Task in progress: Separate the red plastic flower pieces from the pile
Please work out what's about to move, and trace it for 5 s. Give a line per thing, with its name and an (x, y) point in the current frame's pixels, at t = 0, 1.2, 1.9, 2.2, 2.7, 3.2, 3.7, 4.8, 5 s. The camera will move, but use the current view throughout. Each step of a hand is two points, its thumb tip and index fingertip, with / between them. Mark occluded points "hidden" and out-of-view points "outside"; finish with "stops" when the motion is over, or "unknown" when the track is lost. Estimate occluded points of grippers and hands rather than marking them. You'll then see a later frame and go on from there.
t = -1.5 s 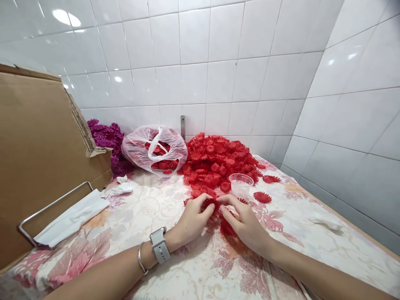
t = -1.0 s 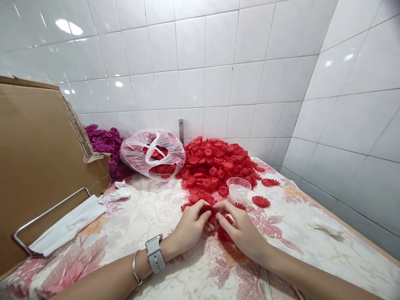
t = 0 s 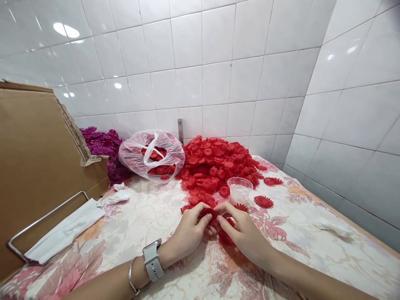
stack of red plastic flower pieces: (209, 215) (211, 215) (210, 216) (212, 216) (217, 213) (219, 213) (220, 209) (223, 204) (224, 209)
left hand: (214, 214)/(215, 219) (215, 214)/(216, 218) (219, 215)/(215, 218) (220, 214)/(216, 219) (219, 216)/(210, 214) (215, 210)/(214, 218) (213, 205)/(215, 218) (208, 201)/(208, 208) (208, 201)/(209, 208)
right hand: (219, 217)/(212, 217) (220, 217)/(214, 218) (219, 218)/(213, 219) (220, 217)/(214, 217) (220, 208)/(220, 214) (219, 209)/(221, 217) (225, 213)/(221, 206) (228, 194)/(214, 204) (221, 201)/(216, 201)

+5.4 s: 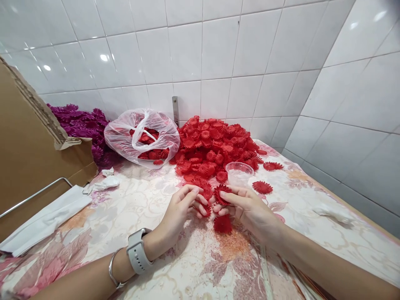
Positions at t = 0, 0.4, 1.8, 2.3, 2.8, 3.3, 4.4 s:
stack of red plastic flower pieces: (222, 195) (223, 202) (220, 200) (219, 197) (219, 199) (221, 195) (221, 204)
left hand: (201, 188)/(204, 195) (206, 191)/(205, 198) (193, 192)/(193, 185) (195, 193)/(196, 189) (197, 194)/(199, 194) (200, 194)/(200, 194) (202, 195)/(204, 202)
right hand: (217, 193)/(215, 198) (213, 195)/(217, 207) (214, 199)/(208, 195) (216, 198)/(209, 200) (216, 199)/(210, 203) (214, 193)/(215, 209) (211, 198)/(221, 217)

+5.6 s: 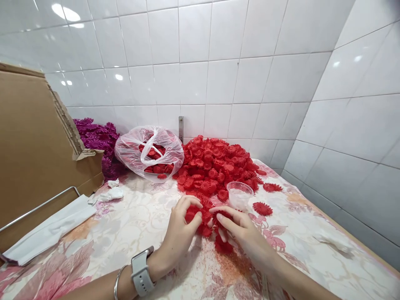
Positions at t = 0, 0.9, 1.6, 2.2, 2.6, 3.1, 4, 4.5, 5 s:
left hand: (198, 215)/(202, 212) (199, 213)/(201, 214) (199, 214)/(202, 214) (197, 214)/(200, 214) (198, 213)/(201, 214) (197, 213)/(200, 214) (218, 223)/(217, 227) (199, 204)/(198, 212) (196, 206)/(197, 209)
right hand: (215, 214)/(208, 213) (215, 214)/(209, 212) (215, 215)/(208, 214) (214, 214)/(207, 211) (214, 213)/(208, 212) (214, 213)/(208, 213) (214, 212)/(219, 234) (215, 218)/(224, 241) (220, 213)/(215, 215)

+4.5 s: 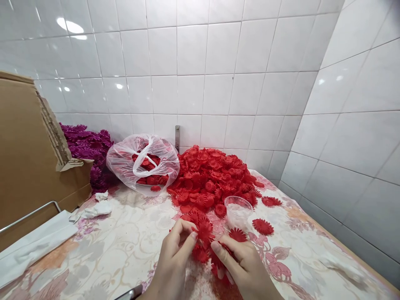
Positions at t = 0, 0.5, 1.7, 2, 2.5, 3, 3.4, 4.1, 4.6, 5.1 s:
stack of red plastic flower pieces: (220, 253) (224, 242) (213, 242) (217, 243) (219, 248) (219, 243) (219, 241) (216, 246) (224, 248) (217, 244)
left hand: (195, 226)/(193, 235) (192, 226)/(192, 230) (209, 244)/(207, 238) (209, 247)/(211, 244) (211, 242)/(211, 248) (190, 229)/(189, 212) (206, 244)/(211, 245) (209, 244)/(211, 240) (217, 255)/(218, 252) (195, 222)/(194, 230)
right hand: (212, 242)/(223, 270) (218, 235)/(212, 237) (210, 241)/(212, 257) (210, 240)/(209, 250) (210, 240)/(223, 266) (213, 237)/(207, 236) (213, 238)/(209, 239) (211, 243)/(205, 238) (211, 240)/(231, 263) (209, 237)/(217, 256)

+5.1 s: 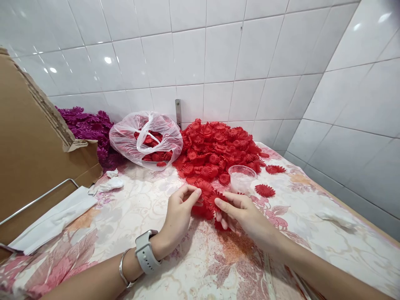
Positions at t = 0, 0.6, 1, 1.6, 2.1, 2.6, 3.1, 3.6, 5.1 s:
stack of red plastic flower pieces: (220, 204) (222, 201) (226, 206) (225, 200) (225, 205) (223, 206) (223, 205) (227, 209) (223, 219)
left hand: (199, 188)/(199, 195) (210, 201)/(212, 200) (217, 209)/(219, 208) (187, 177)/(186, 180) (204, 195)/(205, 195) (219, 208)/(217, 206) (215, 203)/(213, 202) (222, 215)/(223, 213) (188, 189)/(196, 194)
right hand: (213, 199)/(221, 213) (216, 198)/(219, 209) (216, 199)/(234, 213) (218, 195)/(220, 205) (215, 202)/(214, 206) (215, 204)/(221, 218) (215, 203)/(215, 212) (214, 204)/(238, 218) (224, 223)/(248, 236)

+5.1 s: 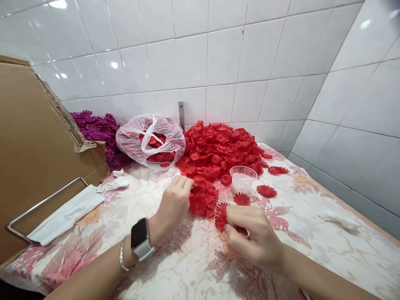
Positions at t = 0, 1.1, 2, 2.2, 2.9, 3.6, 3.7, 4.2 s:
stack of red plastic flower pieces: (223, 217) (221, 203) (223, 202) (222, 201) (218, 200) (221, 204) (221, 205) (218, 201)
left hand: (190, 188)/(197, 193) (216, 207)/(218, 203) (197, 184)/(195, 185) (216, 202)/(217, 199) (215, 205)/(217, 200) (214, 205)/(217, 204) (216, 207)/(220, 206) (212, 200)/(206, 200)
right hand: (224, 221)/(246, 233) (217, 197)/(230, 206) (217, 197)/(224, 205) (217, 197)/(231, 207) (216, 199)/(223, 208) (214, 201)/(221, 211) (215, 201)/(225, 212) (218, 197)/(223, 206)

